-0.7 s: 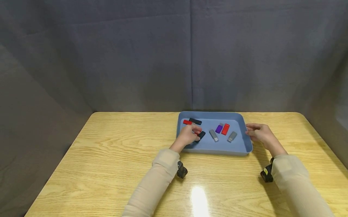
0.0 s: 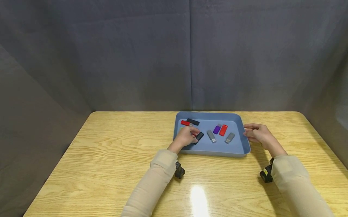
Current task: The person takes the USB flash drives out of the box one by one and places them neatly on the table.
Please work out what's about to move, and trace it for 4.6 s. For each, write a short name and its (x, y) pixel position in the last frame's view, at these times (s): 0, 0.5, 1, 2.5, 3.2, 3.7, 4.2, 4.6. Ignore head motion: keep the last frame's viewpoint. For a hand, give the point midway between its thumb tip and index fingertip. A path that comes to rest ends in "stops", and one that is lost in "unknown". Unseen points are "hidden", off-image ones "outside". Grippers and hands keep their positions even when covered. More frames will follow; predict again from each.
black USB flash drive: (199, 137) (202, 140) (202, 140) (159, 119) (158, 124) (159, 124) stops
left hand: (198, 135) (200, 138) (201, 138) (160, 118) (159, 123) stops

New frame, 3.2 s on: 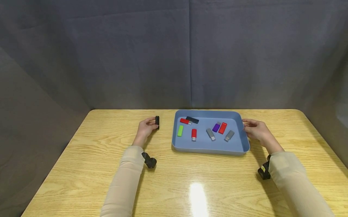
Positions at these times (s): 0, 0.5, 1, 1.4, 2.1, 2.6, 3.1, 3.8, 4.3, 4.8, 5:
left hand: (158, 121) (160, 121) (161, 121) (160, 121) (171, 113) (189, 123) (193, 128) (195, 133) (195, 134) (196, 134) (196, 131)

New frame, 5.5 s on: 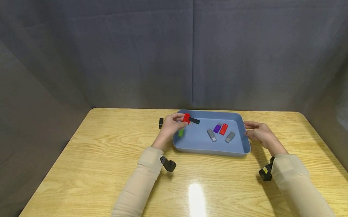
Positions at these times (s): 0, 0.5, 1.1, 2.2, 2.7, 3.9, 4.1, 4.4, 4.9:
red USB flash drive: (186, 119) (169, 115) (154, 117) (152, 121) stops
left hand: (187, 119) (171, 115) (156, 117) (154, 121) (154, 121) (152, 118) (158, 114) (175, 113) (197, 121)

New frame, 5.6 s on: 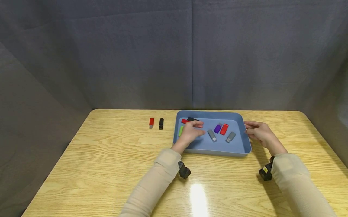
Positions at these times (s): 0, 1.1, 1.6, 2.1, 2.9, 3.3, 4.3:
gray USB flash drive: (212, 136) (212, 136) (212, 136) (212, 136) (213, 135) (210, 132) (197, 116)
left hand: (203, 127) (207, 129) (210, 129) (212, 132) (213, 132) (211, 128) (196, 113)

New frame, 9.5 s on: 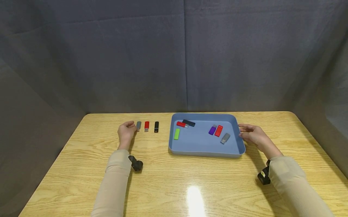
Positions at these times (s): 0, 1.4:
left hand: (138, 123) (185, 124)

